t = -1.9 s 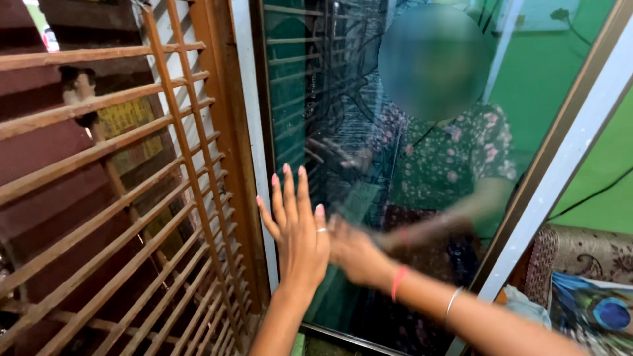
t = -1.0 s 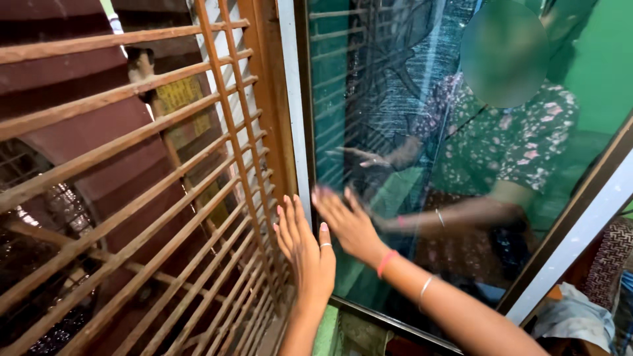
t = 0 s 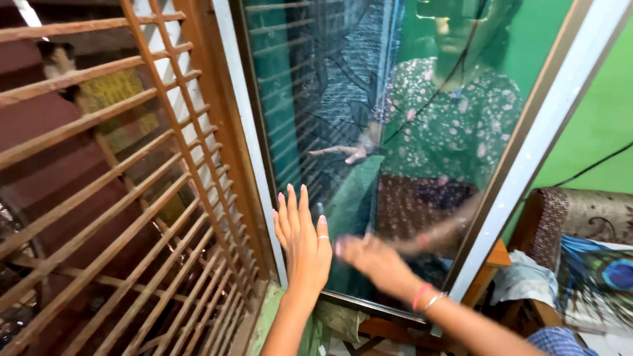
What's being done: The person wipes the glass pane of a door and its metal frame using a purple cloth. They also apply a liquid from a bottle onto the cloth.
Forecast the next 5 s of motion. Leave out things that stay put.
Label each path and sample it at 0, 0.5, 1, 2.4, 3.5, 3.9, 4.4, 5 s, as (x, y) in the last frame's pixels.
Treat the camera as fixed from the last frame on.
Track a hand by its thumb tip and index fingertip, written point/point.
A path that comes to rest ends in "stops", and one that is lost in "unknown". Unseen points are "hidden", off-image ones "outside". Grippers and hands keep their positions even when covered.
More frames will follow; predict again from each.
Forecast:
purple cloth: (345, 246) (386, 247) (468, 125) (410, 74) (384, 140) (340, 124) outside (462, 129)
left hand: (323, 218)/(302, 187) (374, 224)/(356, 190) (381, 219)/(363, 186) (377, 207)/(360, 174) (356, 212)/(346, 187) (338, 214)/(333, 195) (361, 213)/(359, 193) (377, 203)/(383, 186)
right hand: (362, 257)/(340, 240) (400, 262)/(375, 244) (470, 170)/(464, 134) (402, 118)/(411, 75) (410, 167)/(380, 142) (365, 156)/(339, 131) (376, 17)/outside (427, 145)/(488, 104)

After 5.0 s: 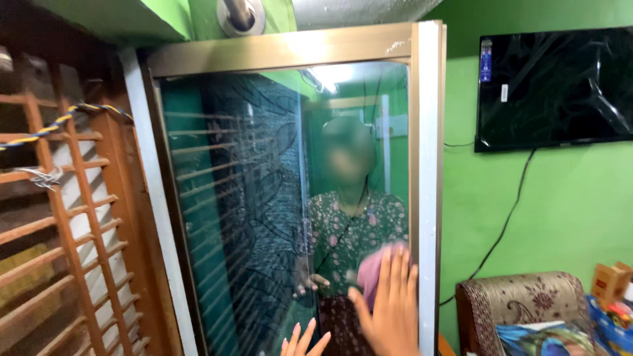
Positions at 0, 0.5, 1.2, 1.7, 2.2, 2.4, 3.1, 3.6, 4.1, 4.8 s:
purple cloth: (377, 271) (295, 166) (338, 91) (337, 166) (219, 80) (212, 97) (194, 354) outside outside outside
left hand: (327, 348)/(330, 326) (329, 331)/(316, 304) (279, 315)/(274, 290) (264, 256)/(265, 231) (246, 258)/(234, 227) (233, 284)/(223, 253) outside outside outside outside
right hand: (353, 288)/(391, 248) (300, 205)/(288, 171) (336, 138)/(317, 101) (349, 202)/(329, 176) (232, 127)/(214, 79) (222, 147)/(201, 104) outside outside outside outside

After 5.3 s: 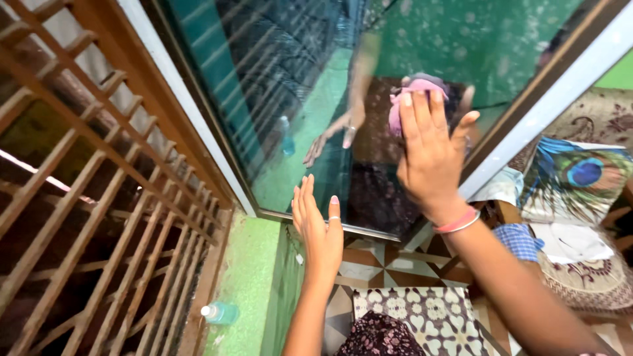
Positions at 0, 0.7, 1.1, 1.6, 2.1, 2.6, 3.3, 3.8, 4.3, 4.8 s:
purple cloth: (413, 103) (428, 162) (393, 238) (305, 221) (302, 229) (393, 261) (313, 255) (267, 244) (348, 268) (388, 270)
left hand: (335, 201)/(311, 177) (357, 210)/(339, 184) (325, 222)/(298, 196) (296, 226)/(265, 206) (276, 235)/(244, 215) (289, 238)/(253, 212) (270, 267)/(235, 248) (245, 281)/(218, 263) (298, 270)/(288, 247) (355, 268)/(349, 246)
right hand: (398, 143)/(405, 109) (415, 191)/(434, 158) (400, 256)/(396, 231) (317, 243)/(302, 221) (321, 241)/(299, 220) (407, 265)/(398, 252) (323, 251)/(316, 240) (274, 240)/(267, 231) (364, 268)/(353, 252) (402, 275)/(408, 266)

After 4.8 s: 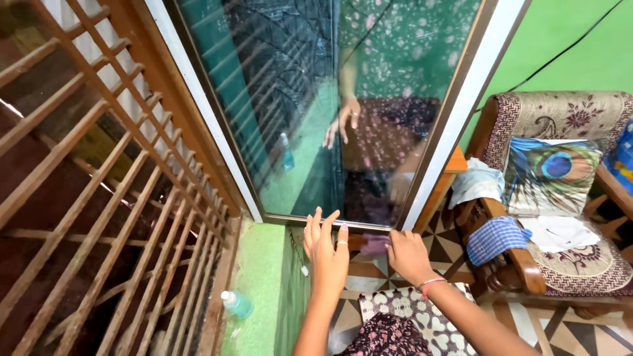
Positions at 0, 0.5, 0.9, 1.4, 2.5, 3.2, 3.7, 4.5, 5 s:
purple cloth: (376, 243) (363, 228) (366, 221) (363, 232) (353, 234) (348, 223) (363, 128) (365, 103) (374, 66)
left hand: (344, 229)/(338, 215) (356, 232)/(351, 229) (351, 220)/(345, 218) (349, 218)/(342, 208) (346, 236)/(339, 229) (339, 216)/(336, 209) (322, 145)/(318, 136) (317, 100)/(291, 71) (315, 98)/(289, 70)
right hand: (388, 246)/(392, 239) (376, 224)/(370, 228) (381, 225)/(377, 220) (374, 228)/(371, 220) (367, 232)/(373, 211) (360, 222)/(359, 202) (359, 150)/(359, 118) (351, 123)/(347, 95) (351, 95)/(350, 57)

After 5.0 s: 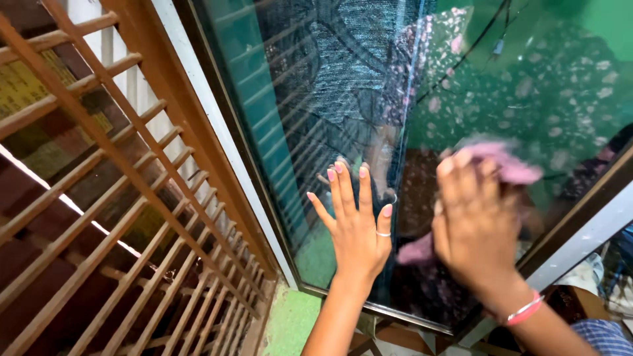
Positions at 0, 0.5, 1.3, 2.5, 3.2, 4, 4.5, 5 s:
purple cloth: (480, 183) (502, 148) (488, 189) outside hidden hidden outside outside
left hand: (389, 205)/(361, 168) (397, 209)/(363, 165) (406, 209)/(375, 166) outside unknown
right hand: (439, 210)/(446, 167) (455, 153)/(501, 99) (466, 182)/(492, 138) unknown

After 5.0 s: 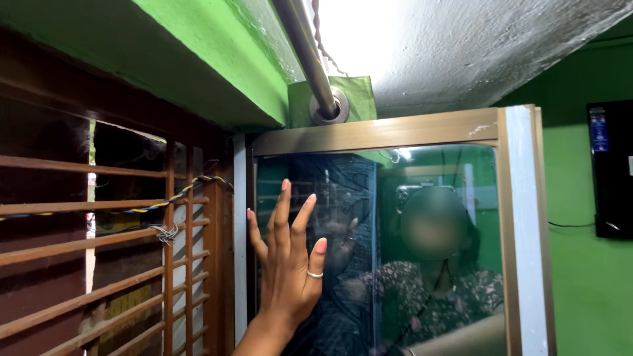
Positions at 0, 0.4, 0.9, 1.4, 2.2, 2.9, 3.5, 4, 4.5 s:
purple cloth: (353, 210) (370, 235) (427, 237) (446, 321) (459, 239) (400, 209) (326, 228) (322, 339) outside
left hand: (322, 239)/(312, 196) (339, 251)/(331, 208) (374, 275)/(367, 230) (390, 280)/(376, 234) (383, 287)/(365, 238) (345, 299)/(331, 250) (292, 312)/(274, 265) (286, 323)/(270, 275) (306, 328)/(290, 280)
right hand: outside/(295, 340) (375, 230)/(360, 192) (431, 246)/(414, 202) (467, 340)/(433, 306) (429, 241)/(446, 194) (380, 227)/(366, 189) (305, 228)/(290, 197) outside outside

